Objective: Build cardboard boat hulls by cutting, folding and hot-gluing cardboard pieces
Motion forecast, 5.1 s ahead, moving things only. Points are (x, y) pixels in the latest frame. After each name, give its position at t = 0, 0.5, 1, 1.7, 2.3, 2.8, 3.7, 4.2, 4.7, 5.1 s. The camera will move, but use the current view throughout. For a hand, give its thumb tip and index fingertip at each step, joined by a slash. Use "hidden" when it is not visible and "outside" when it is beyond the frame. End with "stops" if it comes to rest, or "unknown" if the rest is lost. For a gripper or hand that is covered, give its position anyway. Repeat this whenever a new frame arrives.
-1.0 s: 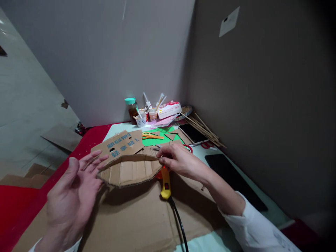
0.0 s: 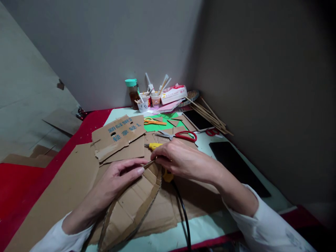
cardboard boat hull: (131, 204) (132, 198) (126, 191) (125, 196) (126, 199) (124, 204) (157, 157) (152, 165) (150, 175) (146, 176)
left hand: (146, 166)/(150, 161) (146, 164)/(150, 154) (133, 158)/(135, 146) (136, 163)/(143, 151) (137, 159)/(144, 153) (140, 162)/(144, 158) (144, 163)/(142, 158) (149, 177)/(147, 191) (139, 157)/(132, 176) (151, 175)/(154, 169)
right hand: (161, 160)/(154, 165) (149, 154)/(145, 148) (164, 137)/(164, 149) (143, 152)/(140, 150) (143, 153)/(142, 157) (143, 157)/(142, 161) (174, 120)/(174, 124) (169, 123)/(170, 127) (165, 128)/(165, 132) (155, 135)/(153, 137)

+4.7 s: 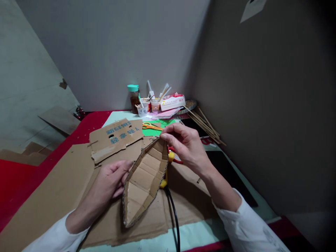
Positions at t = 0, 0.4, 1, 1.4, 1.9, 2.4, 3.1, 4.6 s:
cardboard boat hull: (145, 179) (142, 180) (130, 155) (130, 157) (131, 155) (125, 161) (128, 161) (100, 157)
left hand: (136, 161)/(128, 179) (147, 179)/(150, 173) (135, 162)/(134, 163) (135, 168)/(131, 175) (133, 166)/(126, 177) unknown
right hand: (163, 135)/(162, 139) (153, 141)/(151, 142) (139, 166)/(140, 164) (141, 167)/(139, 164) (139, 166)/(139, 164) (136, 168)/(135, 169) (134, 163)/(139, 159) (138, 161)/(136, 163)

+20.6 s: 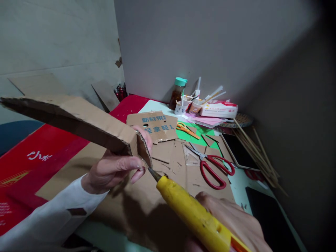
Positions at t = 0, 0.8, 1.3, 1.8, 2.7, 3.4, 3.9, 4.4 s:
cardboard boat hull: (84, 126) (99, 131) (94, 128) (99, 117) (118, 128) (142, 138) (147, 135) (146, 132)
yellow hot glue gun: hidden hidden hidden (220, 179) (200, 178) hidden hidden hidden
left hand: (143, 160)/(144, 146) (148, 178)/(150, 163) (148, 169)/(152, 154) (142, 143)/(137, 139) (153, 153)/(153, 151) (164, 167)/(157, 184) unknown

